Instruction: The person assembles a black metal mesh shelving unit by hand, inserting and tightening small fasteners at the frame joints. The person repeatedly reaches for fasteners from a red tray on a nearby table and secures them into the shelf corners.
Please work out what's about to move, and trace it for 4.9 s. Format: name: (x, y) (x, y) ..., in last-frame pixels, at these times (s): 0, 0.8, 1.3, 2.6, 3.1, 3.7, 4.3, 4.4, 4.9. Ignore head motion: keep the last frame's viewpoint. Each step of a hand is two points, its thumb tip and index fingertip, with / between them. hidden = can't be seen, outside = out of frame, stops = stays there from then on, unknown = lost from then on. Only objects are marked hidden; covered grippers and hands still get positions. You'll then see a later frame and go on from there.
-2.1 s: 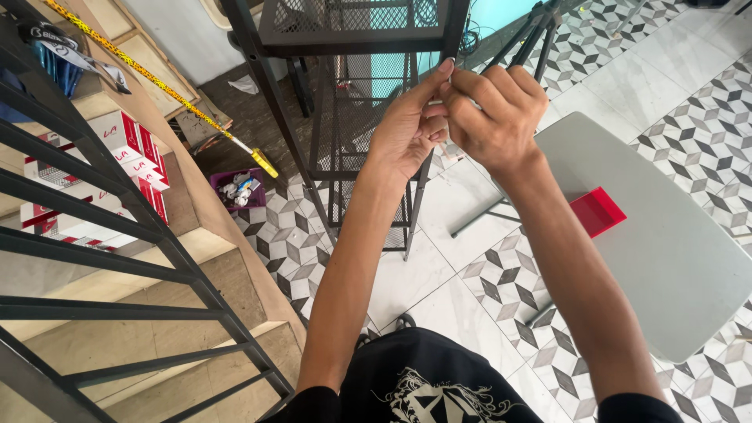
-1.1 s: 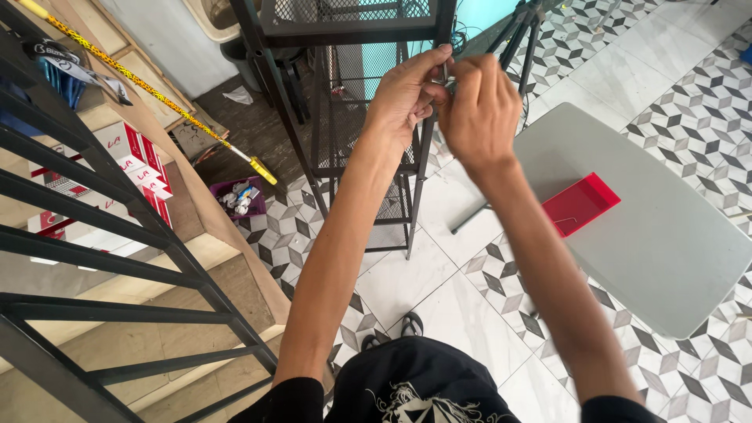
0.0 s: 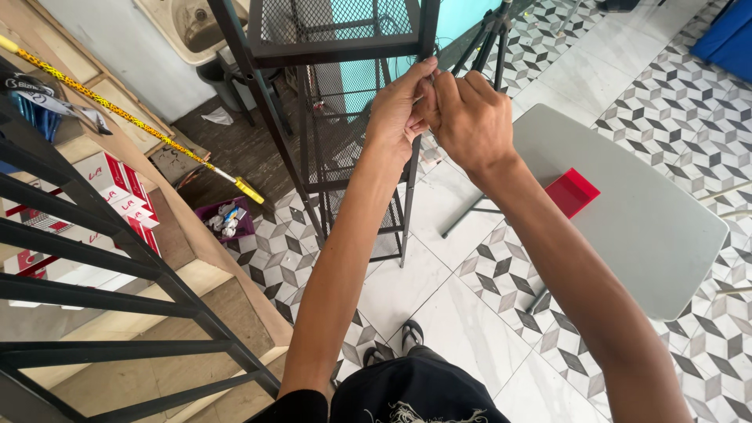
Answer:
black metal mesh shelving unit: (350, 103) (350, 103) (350, 103) (350, 103) (350, 103) (350, 103) (350, 103) (350, 103) (367, 95)
silver hex key: (432, 78) (432, 93) (415, 139) (521, 266) (513, 256) hidden hidden hidden hidden
small metal bolt: hidden hidden hidden hidden hidden (539, 193) (431, 179) (423, 171) hidden
left hand: (431, 62)/(432, 81) (427, 68)/(432, 84) (407, 117)/(417, 129) (515, 257)/(519, 262) (509, 258)/(514, 261) (534, 185)/(534, 192) (291, 136)/(301, 144) (254, 118)/(266, 118) (281, 115)/(308, 125)
right hand: (423, 83)/(444, 99) (431, 100)/(449, 120) (409, 147)/(425, 164) (552, 236)/(553, 235) (538, 245)/(540, 246) (544, 188)/(537, 192) (442, 160)/(431, 167) (435, 153)/(421, 160) (437, 140)/(428, 149)

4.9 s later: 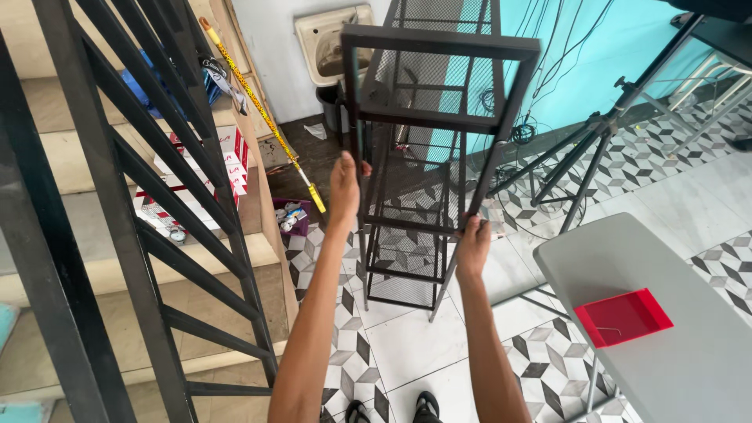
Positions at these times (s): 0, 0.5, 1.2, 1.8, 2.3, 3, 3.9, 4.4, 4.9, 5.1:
black metal mesh shelving unit: (423, 159) (438, 157) (428, 144) stops
silver hex key: hidden hidden (378, 139) (381, 137) (383, 138) (390, 156) (396, 151) (386, 157) stops
left hand: (346, 154)/(366, 167) (400, 180)/(405, 196) (401, 133)/(385, 153) (405, 135)/(391, 156) (407, 136)/(388, 157) (414, 146)/(392, 160) (417, 155)/(406, 158) (415, 170)/(391, 168) stops
right hand: (477, 215)/(467, 221) (521, 210)/(511, 217) (419, 169)/(433, 170) (411, 169)/(426, 172) (416, 158)/(431, 165) (424, 167)/(439, 173) (429, 168)/(438, 177) (425, 161)/(435, 179) (424, 166)/(432, 187) (424, 167)/(429, 182)

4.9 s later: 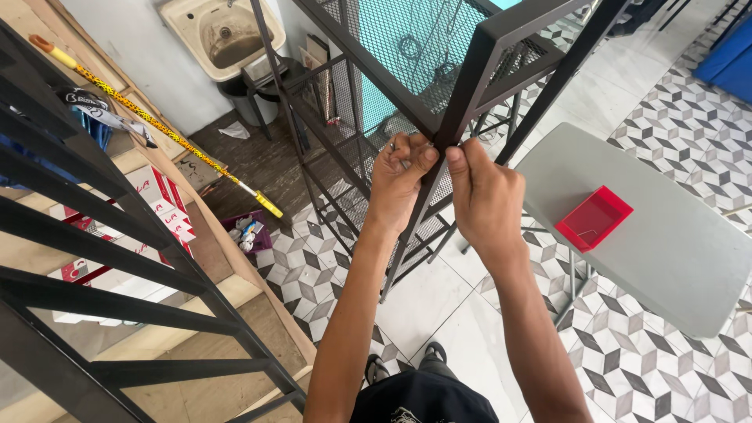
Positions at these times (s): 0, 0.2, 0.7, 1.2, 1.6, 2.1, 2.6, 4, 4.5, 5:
silver hex key: (391, 148) (391, 148) (394, 147) (418, 156) (439, 163) (469, 173) (452, 150) (414, 169) (443, 136) (448, 146)
left hand: (431, 154)/(400, 166) (431, 153)/(401, 165) (427, 149)/(400, 164) (398, 154)/(411, 149) (427, 186)/(457, 190) (457, 189)/(453, 186) (417, 159)/(391, 129) (402, 141)/(418, 123) (414, 149)/(414, 128) (416, 144)/(420, 126)
right hand: (452, 151)/(464, 172) (455, 153)/(461, 167) (451, 146)/(460, 170) (450, 170)/(456, 177) (434, 220)/(432, 203) (462, 181)/(468, 172) (458, 162)/(467, 151) (432, 152)/(436, 148) (440, 154)/(448, 135) (454, 144)/(462, 132)

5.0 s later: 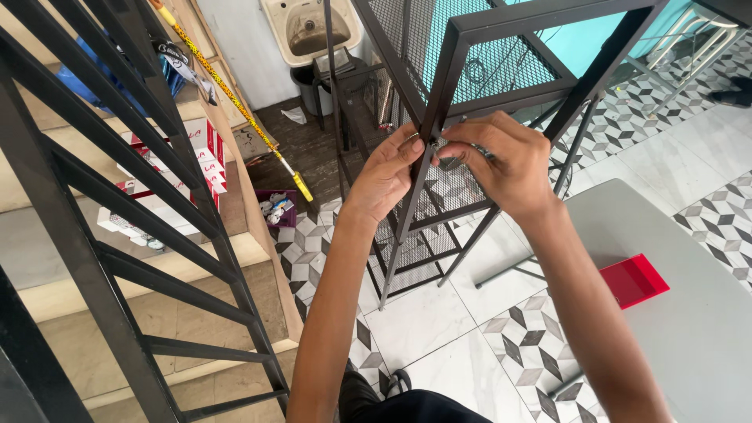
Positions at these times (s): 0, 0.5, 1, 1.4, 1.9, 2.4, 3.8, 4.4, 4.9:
silver hex key: (439, 146) (450, 145) (434, 154) (405, 163) (404, 162) (442, 125) (407, 172) (400, 156) (454, 142)
left hand: (418, 142)/(429, 128) (419, 142)/(429, 130) (414, 140)/(425, 126) (404, 137)/(422, 124) (402, 134)/(424, 124) (408, 133)/(433, 122) (403, 137)/(426, 125) (408, 138)/(426, 121) (428, 151)/(435, 129)
right hand: (446, 145)/(454, 135) (462, 144)/(461, 138) (430, 164)/(452, 162) (416, 157)/(424, 157) (418, 160)/(421, 154) (437, 124)/(451, 107) (415, 165)/(421, 156) (418, 147)/(425, 149) (461, 138)/(466, 147)

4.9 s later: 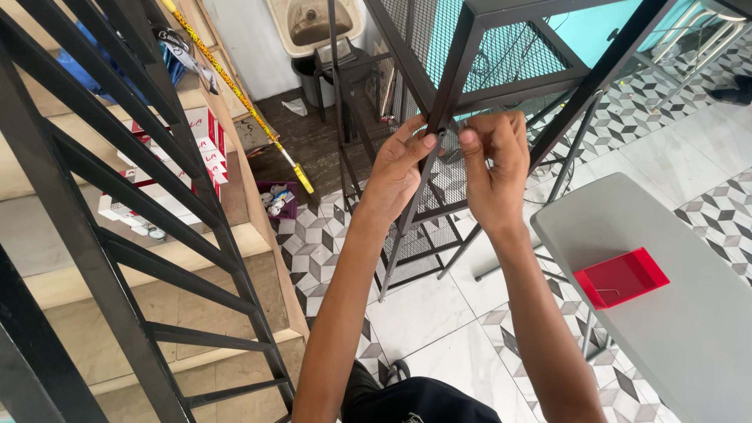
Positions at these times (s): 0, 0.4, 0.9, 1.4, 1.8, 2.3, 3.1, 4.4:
silver hex key: (456, 130) (445, 139) (446, 138) (448, 138) (446, 143) (443, 148) (457, 144) (453, 145)
left hand: (430, 140)/(437, 119) (430, 139)/(436, 119) (431, 138)/(440, 118) (427, 144)/(414, 133) (431, 138)/(448, 142) (435, 130)/(451, 140) (439, 133)/(455, 135) (444, 129)/(451, 139)
right hand: (463, 125)/(468, 135) (444, 147)/(457, 154) (447, 147)/(457, 161) (460, 142)/(459, 140) (459, 140)/(475, 139) (446, 159)/(448, 180) (474, 139)/(456, 168) (464, 138)/(456, 169)

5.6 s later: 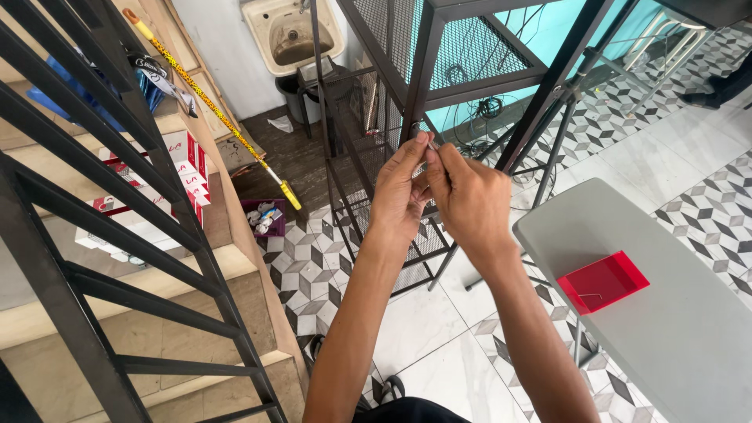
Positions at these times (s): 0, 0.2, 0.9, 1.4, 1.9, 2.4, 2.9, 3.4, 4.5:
silver hex key: (431, 145) (429, 150) (420, 185) (444, 184) (424, 168) (411, 164) (411, 164) (409, 165) (388, 166)
left hand: (419, 140)/(431, 144) (413, 143)/(426, 145) (433, 200)/(421, 195) (406, 165)/(390, 151) (403, 159)/(387, 137) (400, 161)/(391, 138) (403, 161)/(393, 139) (401, 161)/(395, 140) (386, 170)/(390, 154)
right hand: (430, 157)/(442, 174) (439, 149)/(430, 174) (434, 221)/(423, 194) (452, 193)/(445, 182) (433, 165)/(428, 168) (418, 169)/(425, 172) (421, 166)/(426, 176) (417, 169)/(418, 166) (416, 157)/(392, 161)

